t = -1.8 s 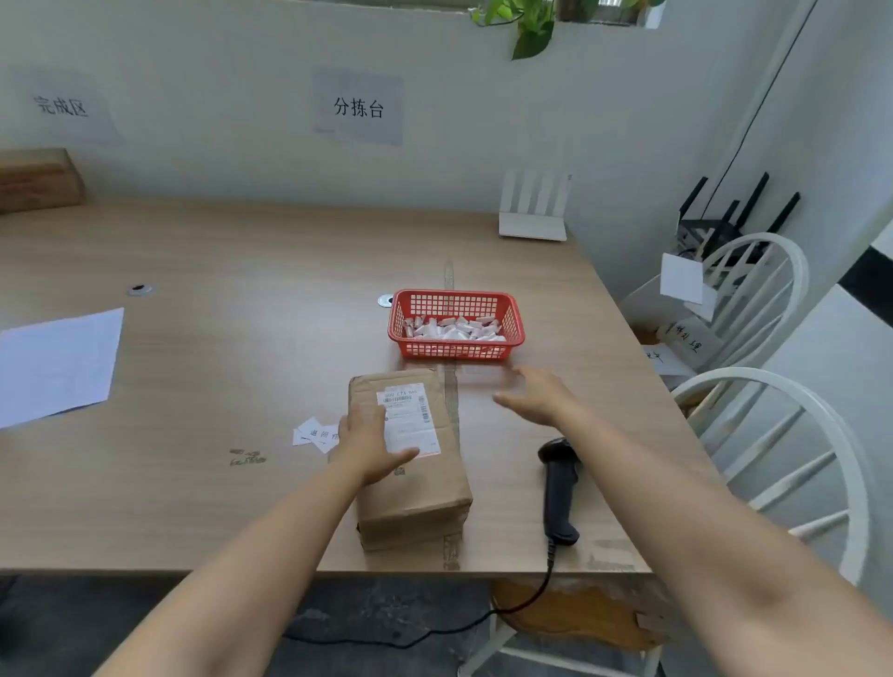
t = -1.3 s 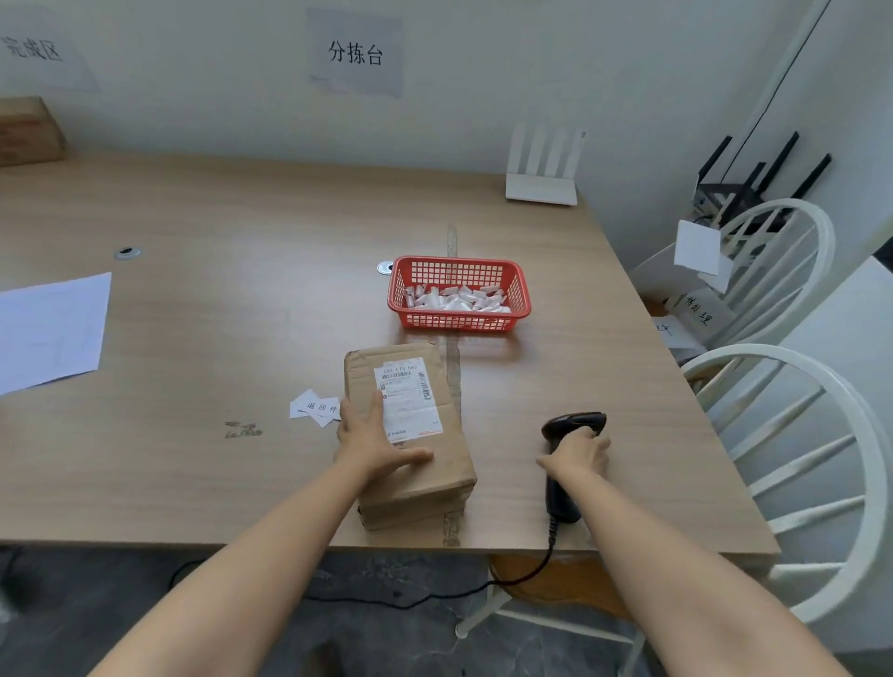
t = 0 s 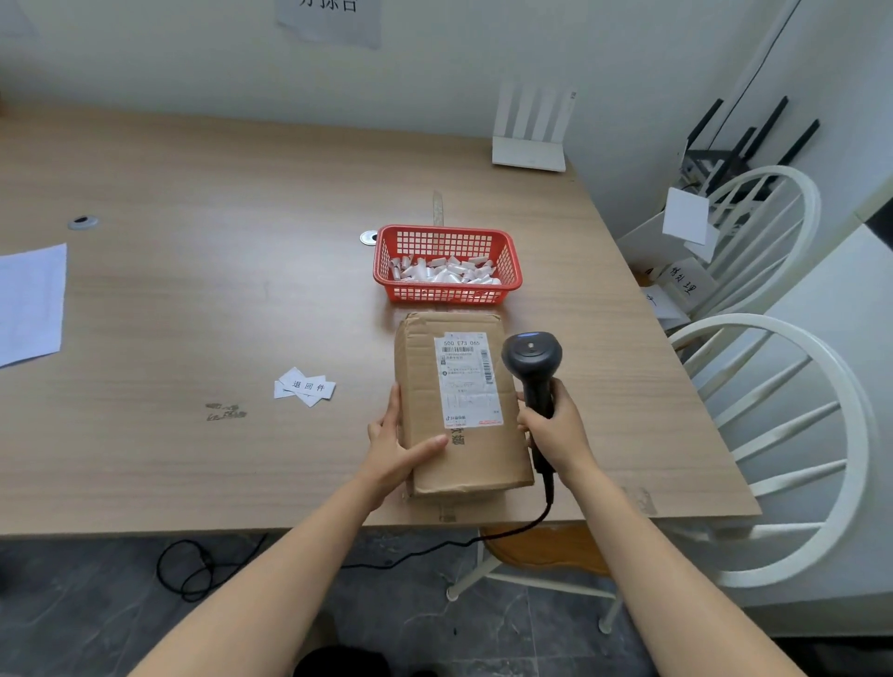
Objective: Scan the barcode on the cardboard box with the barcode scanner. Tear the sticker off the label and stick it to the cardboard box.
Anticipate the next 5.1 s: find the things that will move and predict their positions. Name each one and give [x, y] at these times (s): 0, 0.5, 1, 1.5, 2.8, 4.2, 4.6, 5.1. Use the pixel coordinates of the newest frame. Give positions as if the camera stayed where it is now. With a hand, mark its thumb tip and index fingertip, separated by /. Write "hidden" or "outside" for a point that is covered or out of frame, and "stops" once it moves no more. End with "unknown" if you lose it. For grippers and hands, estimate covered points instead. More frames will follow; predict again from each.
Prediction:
cardboard box: [462, 403] [452, 381] [455, 382] [463, 390] stops
black barcode scanner: [537, 391] [512, 394] [523, 390] [559, 406] [540, 417] stops
white sticker with printed characters: [311, 387] [311, 387] [311, 387] [311, 387] [311, 387] [332, 361] [323, 316] [323, 255]
left hand: [449, 438]/[396, 380] [454, 419]/[397, 357] [457, 413]/[400, 358] [449, 402]/[416, 356] [291, 380]/[287, 367] [286, 376]/[293, 369] [304, 306]/[309, 306] [312, 257]/[312, 256]
right hand: [520, 414]/[523, 394] [491, 407]/[489, 395] [501, 403]/[494, 397] [537, 408]/[544, 400] [323, 360]/[326, 357] [343, 374]/[336, 379] [340, 321]/[331, 331] [302, 264]/[312, 265]

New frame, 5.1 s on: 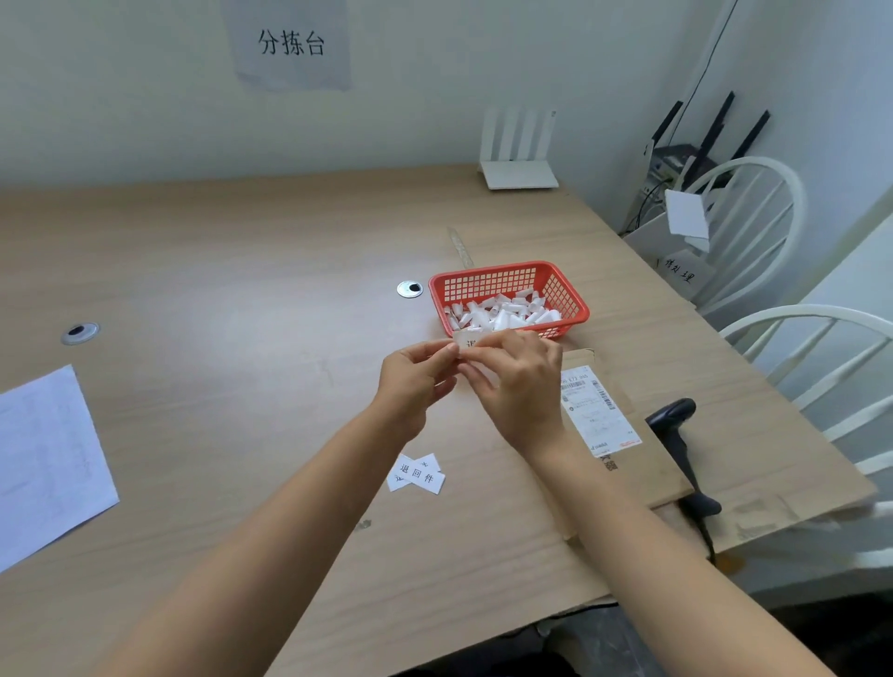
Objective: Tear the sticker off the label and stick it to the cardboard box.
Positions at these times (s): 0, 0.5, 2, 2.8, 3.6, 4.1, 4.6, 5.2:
white sticker with printed characters: [473, 342] [498, 343] [516, 343] [520, 344] hidden hidden [590, 316] [598, 297]
left hand: [457, 345]/[462, 345] [485, 340]/[498, 340] [509, 338]/[521, 349] [512, 342]/[531, 349] [511, 361]/[526, 364] [511, 362]/[528, 368] [502, 345]/[515, 351] [482, 276]/[484, 280]
right hand: [463, 359]/[462, 354] [493, 352]/[494, 343] [514, 345]/[513, 334] [522, 347]/[518, 334] [518, 354]/[523, 363] [521, 353]/[525, 358] [617, 313]/[615, 314] [619, 294]/[620, 290]

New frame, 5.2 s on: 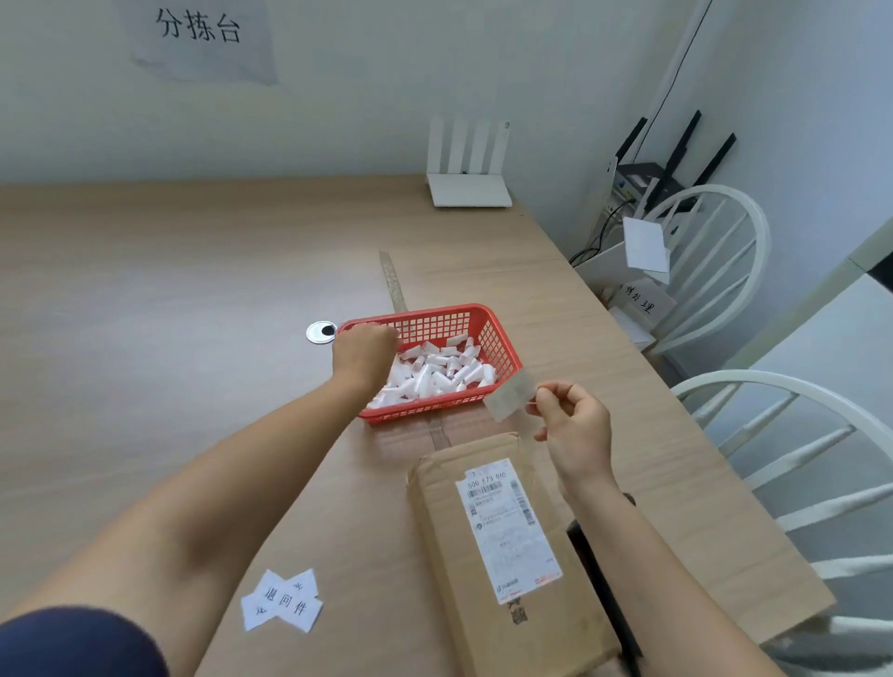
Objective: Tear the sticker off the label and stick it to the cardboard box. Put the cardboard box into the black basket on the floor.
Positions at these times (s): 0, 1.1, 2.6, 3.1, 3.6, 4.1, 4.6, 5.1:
cardboard box: [511, 561] [511, 561] [513, 561] [513, 566] [634, 613] outside outside outside
white sticker with printed characters: [511, 395] [495, 421] [481, 448] [485, 456] [663, 465] outside outside outside
left hand: [386, 340]/[391, 343] [472, 425]/[475, 426] [462, 499]/[432, 462] [520, 615]/[445, 505] [620, 667]/[580, 497] outside outside outside
right hand: [539, 388]/[538, 390] [510, 403]/[514, 392] [526, 526]/[509, 460] [531, 599]/[520, 499] [634, 664]/[676, 544] outside outside outside

